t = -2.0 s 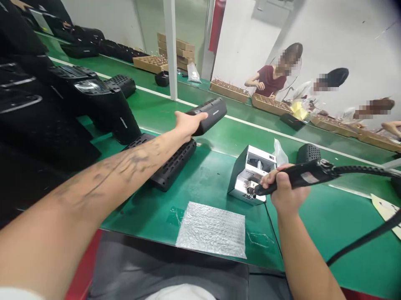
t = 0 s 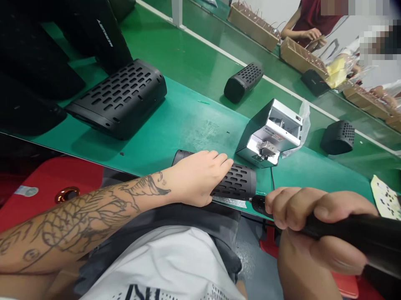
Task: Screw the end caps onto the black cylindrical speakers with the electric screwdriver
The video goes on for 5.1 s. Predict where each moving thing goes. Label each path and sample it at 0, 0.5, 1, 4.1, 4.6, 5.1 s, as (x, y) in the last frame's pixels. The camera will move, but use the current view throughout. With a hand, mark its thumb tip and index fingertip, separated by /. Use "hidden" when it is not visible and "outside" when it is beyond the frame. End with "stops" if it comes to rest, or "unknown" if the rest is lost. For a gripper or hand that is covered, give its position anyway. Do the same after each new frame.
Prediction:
black electric screwdriver: (335, 229) (342, 183) (345, 155) hidden (330, 147) (302, 169)
left hand: (208, 191)/(230, 170) (202, 200)/(213, 167) (206, 196)/(204, 171) (194, 189)/(199, 160) (198, 195)/(199, 151) (200, 195)/(200, 150)

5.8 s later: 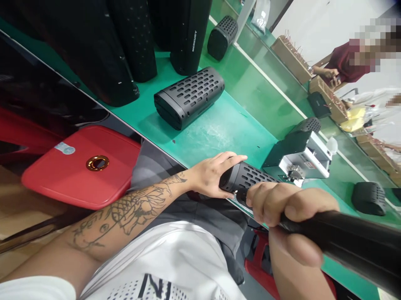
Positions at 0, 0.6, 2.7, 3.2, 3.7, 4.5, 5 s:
black electric screwdriver: (326, 233) (396, 176) hidden hidden outside (356, 241) (340, 241)
black cylindrical speaker: (247, 182) (257, 197) (260, 182) (260, 182) (259, 186) (250, 181) (251, 181)
left hand: (234, 198)/(247, 157) (237, 242)/(250, 245) (273, 201)/(272, 205) (282, 216)/(274, 226) (242, 194)/(263, 172) (221, 187)/(239, 158) (222, 187)/(240, 160)
right hand: (301, 269)/(289, 224) (389, 159)/(362, 163) unknown

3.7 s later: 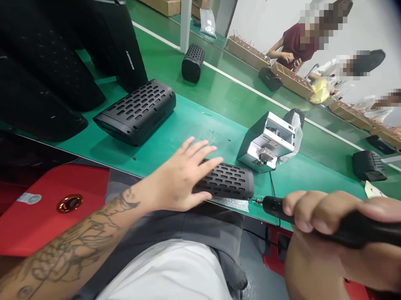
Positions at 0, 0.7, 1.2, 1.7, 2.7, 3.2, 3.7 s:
black electric screwdriver: (335, 223) (297, 209) (292, 213) (334, 152) hidden hidden (274, 202)
left hand: (210, 192)/(224, 165) (191, 191)/(201, 158) (191, 192)/(202, 159) (198, 195)/(205, 163) (216, 210)/(224, 189) (211, 203)/(224, 192) (195, 199)/(201, 159)
right hand: outside/(372, 223) (306, 219)/(308, 212) (306, 236)/(308, 229) (367, 143)/(337, 140) unknown

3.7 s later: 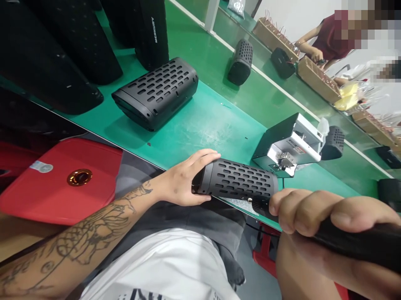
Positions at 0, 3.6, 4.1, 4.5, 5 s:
black electric screwdriver: (332, 230) hidden outside outside (370, 161)
black cylindrical speaker: (235, 182) (285, 97) (291, 108) stops
black cylindrical speaker: (241, 62) (241, 62) (309, 33) (238, 112) (232, 186)
left hand: (207, 195)/(222, 156) (285, 110)/(276, 97) (271, 75)/(262, 74) (228, 118)/(223, 108) (195, 192)/(228, 162)

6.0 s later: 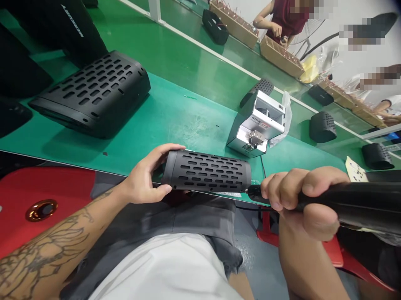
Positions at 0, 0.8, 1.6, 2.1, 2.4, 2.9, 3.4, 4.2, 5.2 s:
black electric screwdriver: (329, 203) (348, 118) (306, 200) (272, 189) (268, 192) (315, 116) (290, 186) (188, 218) (335, 109)
black cylindrical speaker: (207, 172) (206, 171) (204, 171) (202, 171) (203, 170) (210, 169) (209, 170) (197, 172) (212, 177)
left hand: (174, 189)/(181, 148) (176, 190)/(174, 151) (177, 189)/(178, 151) (175, 189)/(180, 151) (176, 191)/(180, 151) (183, 194)/(179, 151) (187, 194)/(185, 149) (190, 196)/(188, 147) (211, 243)/(230, 241)
right hand: (316, 216)/(309, 201) (357, 107)/(341, 111) unknown

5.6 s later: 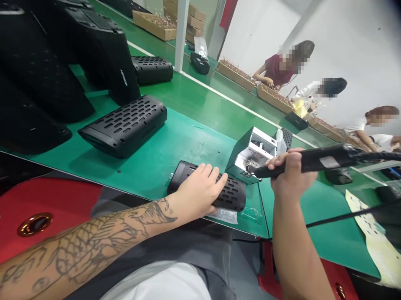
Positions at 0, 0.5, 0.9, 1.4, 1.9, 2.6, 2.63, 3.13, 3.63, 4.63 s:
black electric screwdriver: (310, 162) (314, 215) (297, 213) (293, 215) (300, 155) (259, 202) (258, 201) (252, 209) (302, 164) hidden
left hand: (212, 205)/(223, 174) (181, 198)/(199, 166) (181, 200)/(198, 166) (181, 201)/(197, 169) (185, 206)/(186, 163) (187, 208)/(185, 163) (187, 208)/(185, 163) (188, 210)/(185, 161) (186, 208)/(184, 167) (190, 212)/(185, 163)
right hand: (296, 150)/(290, 154) (329, 234)/(296, 202) (289, 222)/(285, 211) (295, 240)/(285, 221) (279, 144)/(281, 152) (286, 232)/(252, 202) (273, 231)/(251, 204) (234, 230)/(244, 214) (317, 158)/(302, 157) unknown

